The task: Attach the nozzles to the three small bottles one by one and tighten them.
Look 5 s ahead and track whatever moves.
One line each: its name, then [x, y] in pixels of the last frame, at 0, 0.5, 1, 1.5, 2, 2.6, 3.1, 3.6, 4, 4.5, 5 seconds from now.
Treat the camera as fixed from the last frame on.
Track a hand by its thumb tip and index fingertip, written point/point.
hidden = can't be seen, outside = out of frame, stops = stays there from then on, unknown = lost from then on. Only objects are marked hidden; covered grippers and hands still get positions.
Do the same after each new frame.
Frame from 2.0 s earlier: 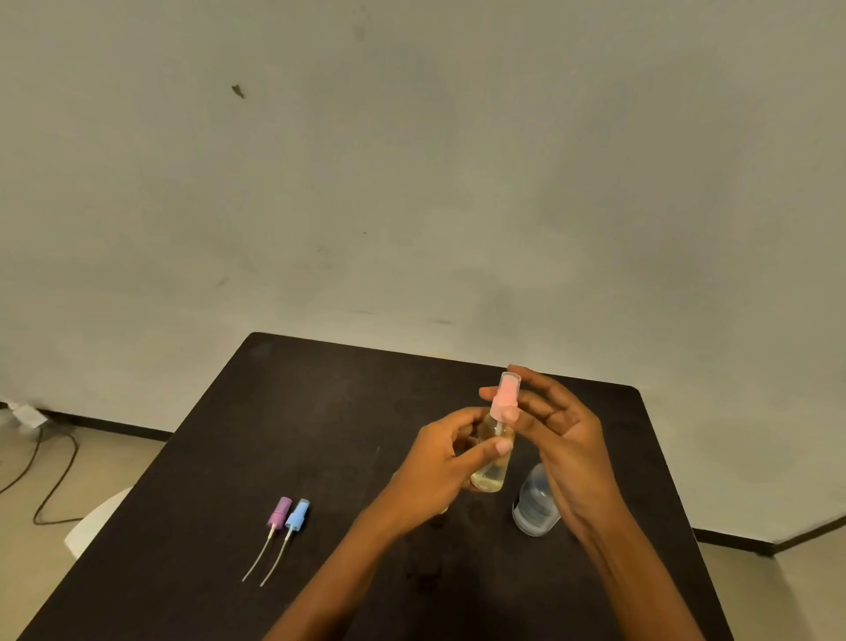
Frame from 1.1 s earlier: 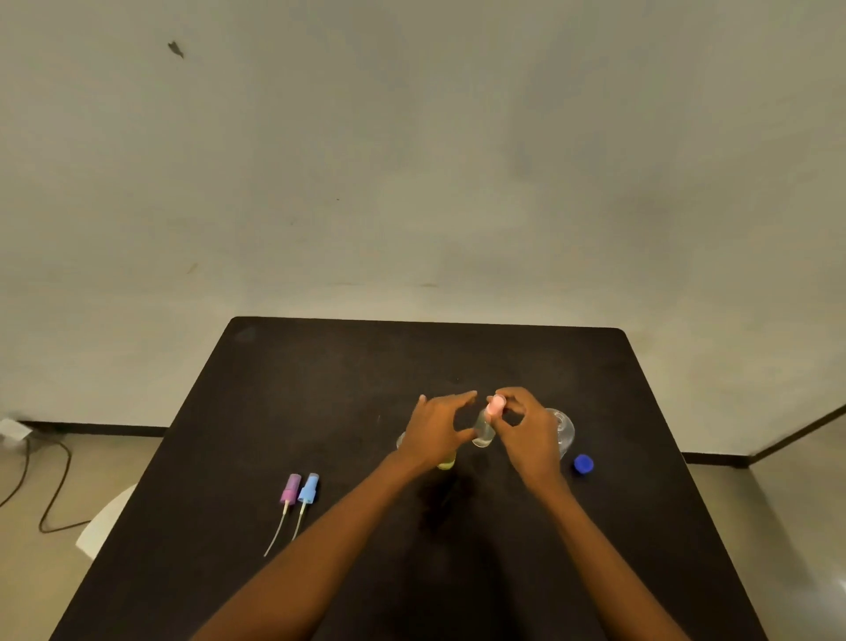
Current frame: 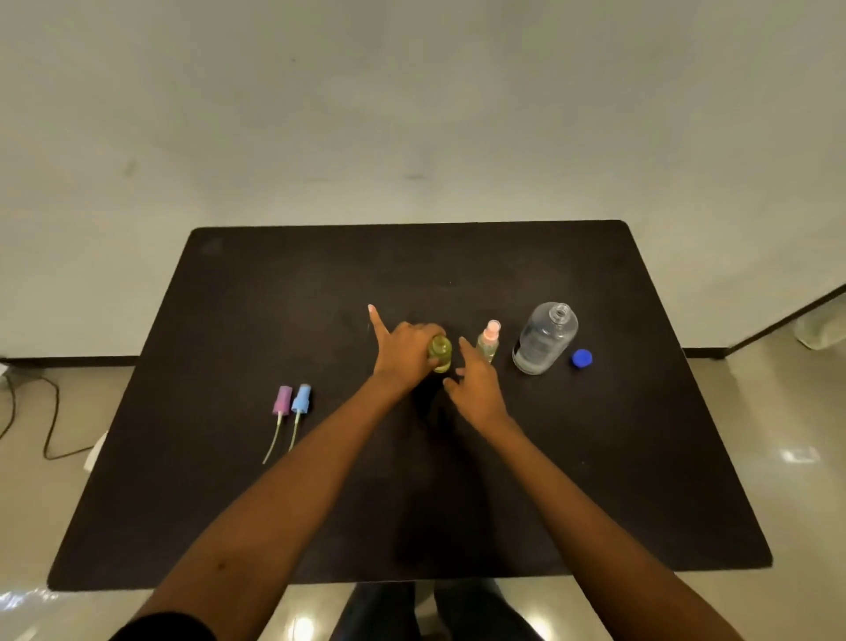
small yellow bottle: [440, 353] [441, 356] [439, 361] [440, 361] [440, 385] [442, 381] [440, 371] stops
blue spray nozzle: [301, 400] [301, 400] [301, 400] [357, 381] [427, 356] [465, 298] [441, 318] [439, 331] stops
left hand: [438, 352]/[442, 341] [444, 349]/[440, 328] [336, 352]/[334, 344] [307, 394]/[305, 398] [432, 346]/[430, 336] [453, 350]/[417, 304] stops
right hand: [446, 383]/[461, 339] [433, 363]/[449, 341] [422, 358]/[441, 348] [421, 362]/[441, 352] [450, 362]/[450, 341] [457, 305]/[472, 282] [435, 328]/[437, 299] [435, 343]/[429, 312] [435, 344]/[426, 296] stops

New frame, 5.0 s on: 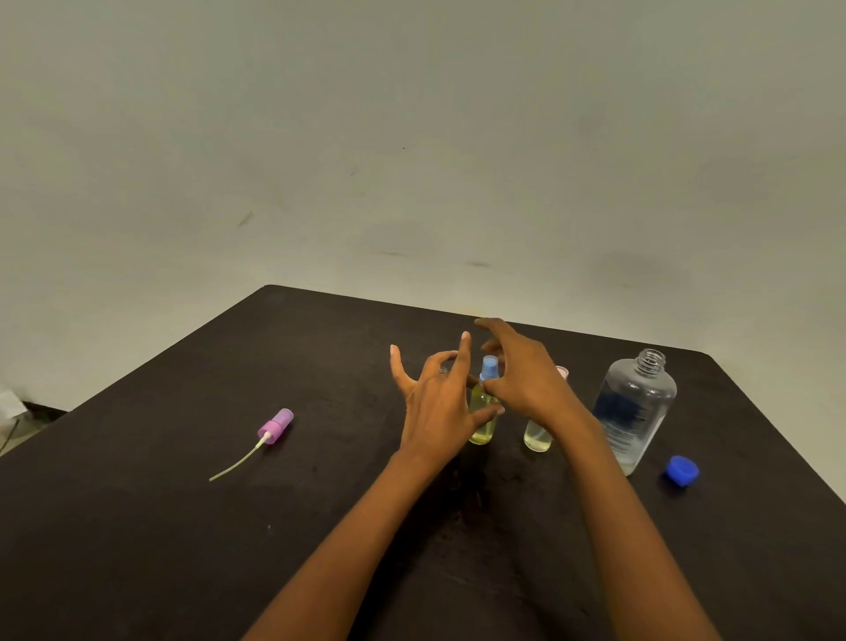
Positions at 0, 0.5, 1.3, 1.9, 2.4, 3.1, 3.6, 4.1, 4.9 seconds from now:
small yellow bottle: [482, 412] [483, 413] [483, 413] [483, 413] [487, 414] [530, 420] [516, 439] [501, 428] [489, 421]
blue spray nozzle: [489, 371] [490, 371] [489, 372] [489, 372] [494, 369] [553, 333] [536, 358] [516, 362] [499, 373]
purple spray nozzle: [275, 427] [275, 427] [275, 427] [275, 427] [275, 427] [275, 427] [275, 427] [275, 427] [345, 397]
left hand: [499, 405]/[461, 333] [500, 406]/[462, 333] [502, 399]/[461, 328] [500, 402]/[462, 326] [507, 407]/[471, 326] [558, 410]/[561, 392] [543, 432]/[547, 410] [540, 428]/[520, 403] [290, 418]/[287, 402]
right hand: [478, 378]/[476, 318] [475, 379]/[481, 321] [485, 380]/[478, 332] [483, 384]/[481, 341] [484, 375]/[491, 340] [495, 337]/[542, 363] [492, 359]/[520, 383] [496, 354]/[510, 380] [485, 374]/[499, 380]

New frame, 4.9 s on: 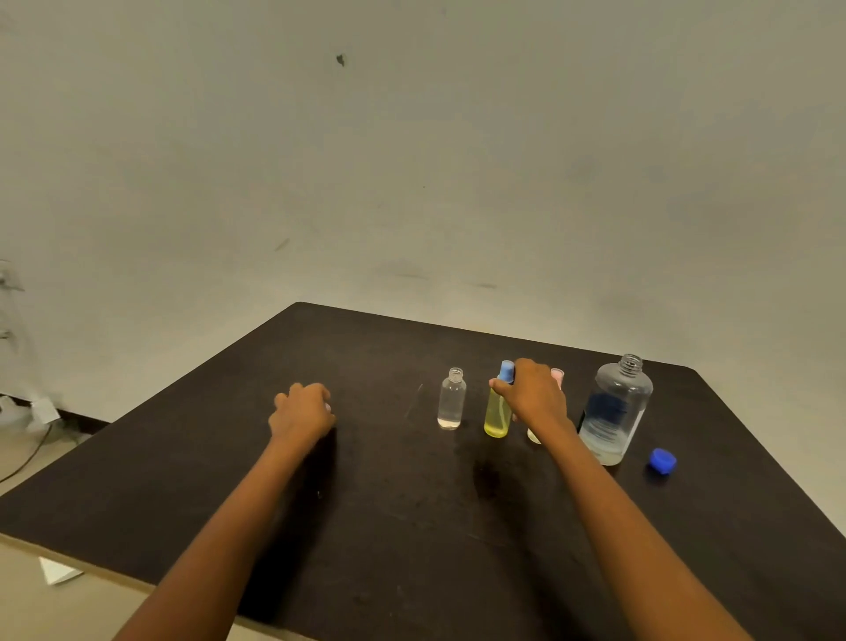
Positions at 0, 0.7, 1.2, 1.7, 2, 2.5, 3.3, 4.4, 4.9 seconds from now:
small yellow bottle: [498, 411] [489, 392] stops
purple spray nozzle: [378, 391] [442, 364] [497, 342] [506, 312] [477, 328] [459, 357] [452, 362] stops
left hand: [329, 410]/[325, 398] [445, 357]/[441, 340] [433, 359]/[430, 335] [465, 401]/[457, 364] [464, 400]/[458, 368] [465, 400]/[450, 364] [459, 400]/[442, 369] stops
right hand: [495, 374]/[506, 379] [442, 375]/[445, 347] [484, 345]/[500, 321] [494, 313]/[517, 293] [466, 334]/[480, 307] [453, 369]/[455, 340] [440, 366]/[448, 337] [437, 364]/[456, 327] [441, 365]/[458, 330]

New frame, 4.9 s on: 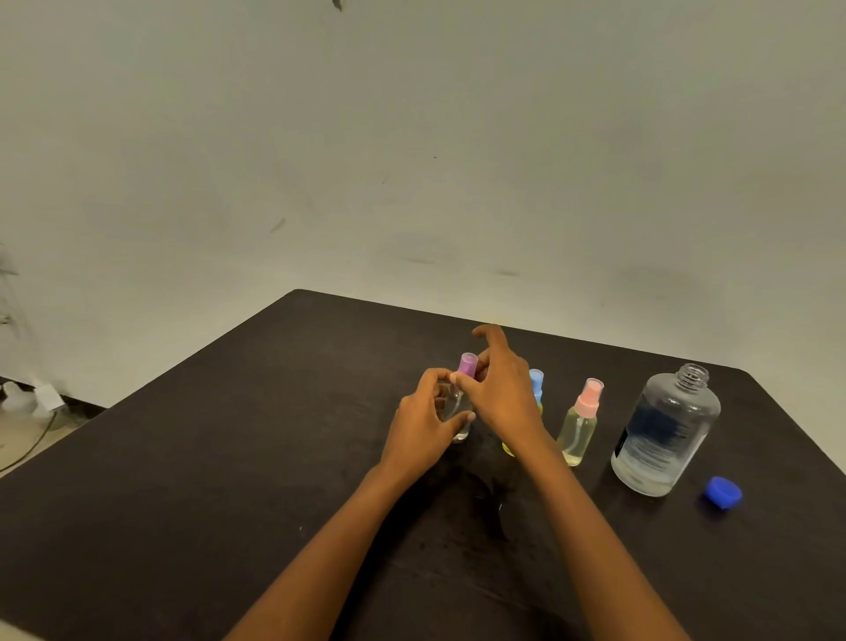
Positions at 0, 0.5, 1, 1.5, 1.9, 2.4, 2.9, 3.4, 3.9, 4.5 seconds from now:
small clear bottle: [459, 410] [456, 411] [456, 411] [456, 411] [458, 410] [458, 410] [458, 411] [458, 411] [452, 408] [469, 433]
left hand: [473, 413]/[457, 376] [472, 412]/[454, 376] [473, 413]/[455, 376] [473, 414]/[455, 375] [473, 411]/[456, 376] [473, 412]/[457, 375] [474, 412]/[456, 375] [471, 413]/[454, 380] [467, 407]/[455, 386] [477, 392]/[447, 352]
right hand: [452, 371]/[473, 329] [455, 363]/[470, 327] [454, 367]/[471, 324] [459, 377]/[466, 315] [450, 370]/[469, 320] [455, 366]/[468, 320] [456, 372]/[468, 322] [457, 361]/[473, 329] [459, 371]/[475, 339] [546, 386]/[540, 346]

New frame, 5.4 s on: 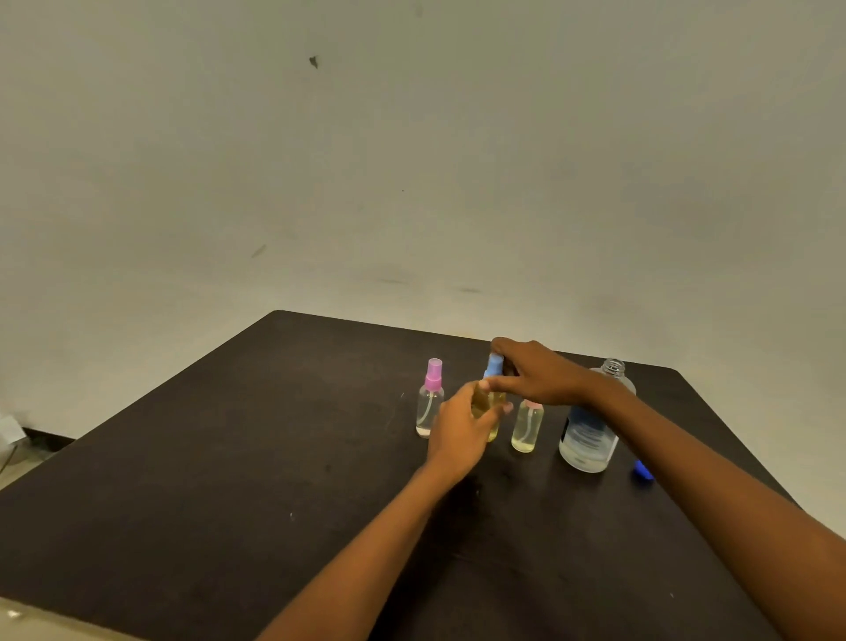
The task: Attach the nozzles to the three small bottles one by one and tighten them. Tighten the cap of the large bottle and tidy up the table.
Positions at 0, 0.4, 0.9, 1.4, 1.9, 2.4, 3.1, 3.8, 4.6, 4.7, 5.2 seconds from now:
small spray bottle with pink nozzle: [529, 422] [529, 422] [529, 422] [529, 422] [543, 403] [530, 405] [519, 415] stops
blue spray nozzle: [493, 367] [489, 365] [483, 379] stops
dark blue bottle cap: [642, 470] [642, 470] [642, 470] [642, 470] [642, 470] [642, 470] [642, 470] [651, 464] [673, 347] [648, 331] [625, 356]
left hand: [509, 398]/[497, 386] [506, 405]/[489, 382] [462, 407]/[459, 391] [523, 427]/[522, 412] [558, 408]/[541, 390] [540, 415]/[535, 401] [502, 423]/[507, 416] [643, 428]/[576, 374] [621, 425]/[582, 379] stops
right hand: [478, 380]/[489, 375] [473, 372]/[483, 366] [467, 385]/[480, 377] [522, 386]/[529, 368] [530, 388]/[545, 386] [520, 377]/[535, 383] [513, 381]/[539, 372] [646, 465]/[649, 437] [660, 350]/[676, 340] [639, 331]/[660, 326] [620, 359]/[617, 337]

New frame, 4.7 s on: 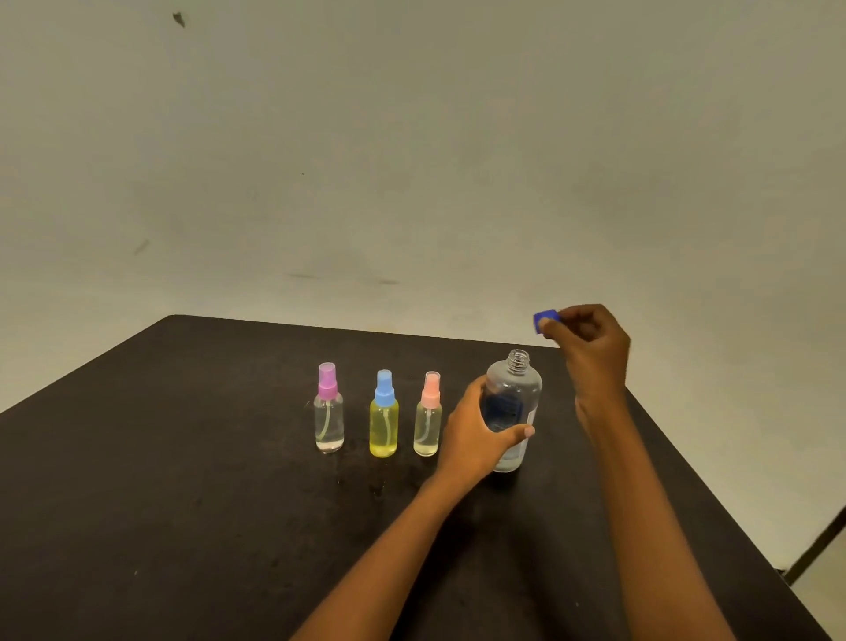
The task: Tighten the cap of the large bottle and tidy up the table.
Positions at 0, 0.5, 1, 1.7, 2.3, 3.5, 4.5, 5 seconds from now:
dark blue bottle cap: [546, 320] [526, 348] [522, 352] stops
right hand: [541, 319]/[560, 313] [523, 351]/[519, 327] [513, 359]/[514, 337] [519, 361]/[510, 327] [521, 352]/[514, 316] [501, 349]/[535, 352] [511, 347]/[507, 343] [493, 341]/[539, 352]

